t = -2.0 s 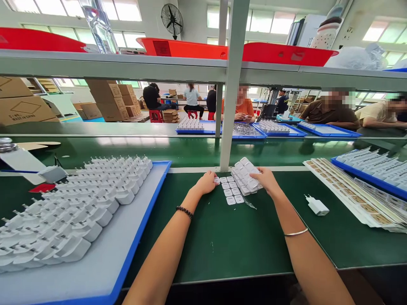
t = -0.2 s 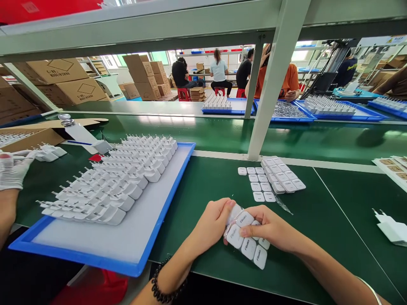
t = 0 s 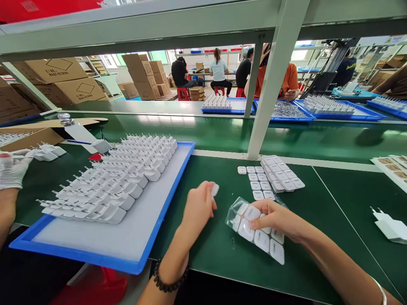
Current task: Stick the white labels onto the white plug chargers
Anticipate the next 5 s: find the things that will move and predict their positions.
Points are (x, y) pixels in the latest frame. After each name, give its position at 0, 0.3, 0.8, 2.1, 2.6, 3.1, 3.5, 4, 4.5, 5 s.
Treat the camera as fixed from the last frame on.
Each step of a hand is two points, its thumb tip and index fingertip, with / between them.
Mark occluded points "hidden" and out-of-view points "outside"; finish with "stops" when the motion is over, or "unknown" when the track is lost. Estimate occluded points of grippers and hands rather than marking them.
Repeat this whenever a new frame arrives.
clear sheet of white labels: (256, 230) (253, 225) (248, 222) (245, 222) (255, 224) (253, 223) (243, 222) (252, 217) (249, 223) (251, 215)
left hand: (213, 184)/(217, 199) (224, 194)/(227, 188) (236, 201)/(234, 185) (235, 199)/(233, 214) (216, 189)/(220, 200) (225, 188)/(235, 189) (219, 178)/(233, 186) (251, 212)/(252, 191) (241, 199)/(242, 213) (215, 184)/(217, 196)
right hand: (245, 230)/(243, 226) (241, 222)/(242, 221) (240, 221)/(236, 213) (235, 218)/(234, 220) (246, 220)/(239, 217) (242, 219)/(240, 219) (244, 231)/(240, 226) (242, 218)/(247, 223) (241, 223)/(242, 224) (248, 220)/(248, 217)

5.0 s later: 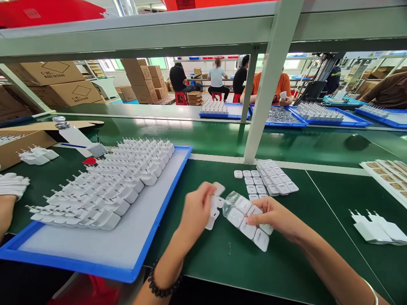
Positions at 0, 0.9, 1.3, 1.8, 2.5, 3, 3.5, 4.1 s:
clear sheet of white labels: (247, 219) (243, 215) (240, 216) (241, 217) (239, 223) (239, 215) (259, 216) (247, 204)
left hand: (212, 188)/(214, 200) (236, 207)/(241, 190) (238, 209)/(244, 198) (239, 211)/(244, 199) (235, 206)/(237, 220) (227, 198)/(221, 213) (223, 204)/(222, 209) (240, 211)/(243, 197)
right hand: (244, 224)/(244, 221) (238, 215)/(236, 210) (236, 220)/(235, 218) (236, 220)/(239, 225) (237, 226)/(236, 228) (242, 223)/(241, 226) (262, 216)/(261, 218) (243, 207)/(244, 209)

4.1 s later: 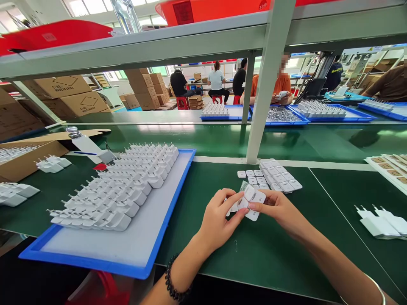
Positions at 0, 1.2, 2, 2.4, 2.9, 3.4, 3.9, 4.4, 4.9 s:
clear sheet of white labels: (251, 202) (248, 196) (252, 210) (250, 211) (244, 207) (248, 202) (256, 204) (256, 198) (257, 191)
left hand: (245, 208)/(246, 195) (242, 208)/(249, 196) (242, 205)/(252, 199) (241, 202)/(245, 211) (232, 194)/(234, 203) (221, 199)/(222, 206) (249, 212)/(243, 183) (253, 182)/(251, 167) (255, 202)/(266, 188)
right hand: (247, 204)/(248, 207) (247, 197)/(250, 207) (246, 208)/(257, 217) (244, 209)/(253, 217) (244, 209)/(244, 212) (250, 200)/(250, 206) (260, 188)/(261, 206) (250, 207)/(251, 208) (257, 195)/(254, 205)

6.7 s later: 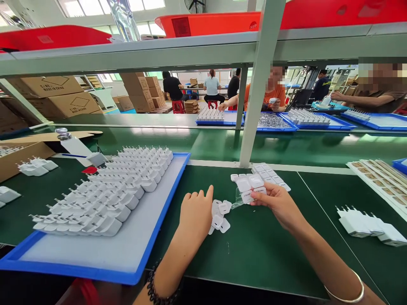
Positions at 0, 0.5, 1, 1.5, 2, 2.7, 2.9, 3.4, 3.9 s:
clear sheet of white labels: (250, 189) (252, 199) (249, 201) (257, 197) (251, 198) (254, 202) (254, 198) (243, 206) (251, 211)
white square label: hidden hidden hidden hidden hidden (251, 206) (246, 214) hidden hidden
left hand: (204, 204)/(211, 187) (252, 194)/(257, 205) (241, 189)/(243, 201) (211, 192)/(212, 203) (243, 208)/(247, 193) (246, 212)/(253, 212) (239, 225)/(250, 223) (230, 214)/(239, 206) (244, 206)/(253, 201)
right hand: (249, 192)/(247, 190) (247, 202)/(247, 203) (247, 204)/(244, 202) (260, 192)/(257, 194) (252, 188)/(246, 193) (258, 189)/(252, 193) (262, 184)/(257, 189) (247, 192)/(243, 201) (250, 194)/(259, 210)

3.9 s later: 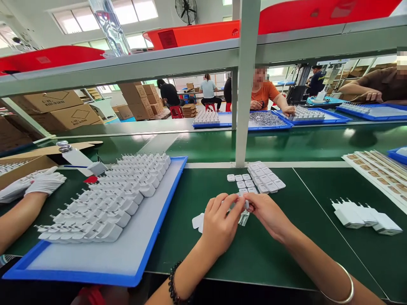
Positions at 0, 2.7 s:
clear sheet of white labels: (245, 183) (270, 249)
left hand: (237, 205)/(244, 200) (249, 242)/(258, 228)

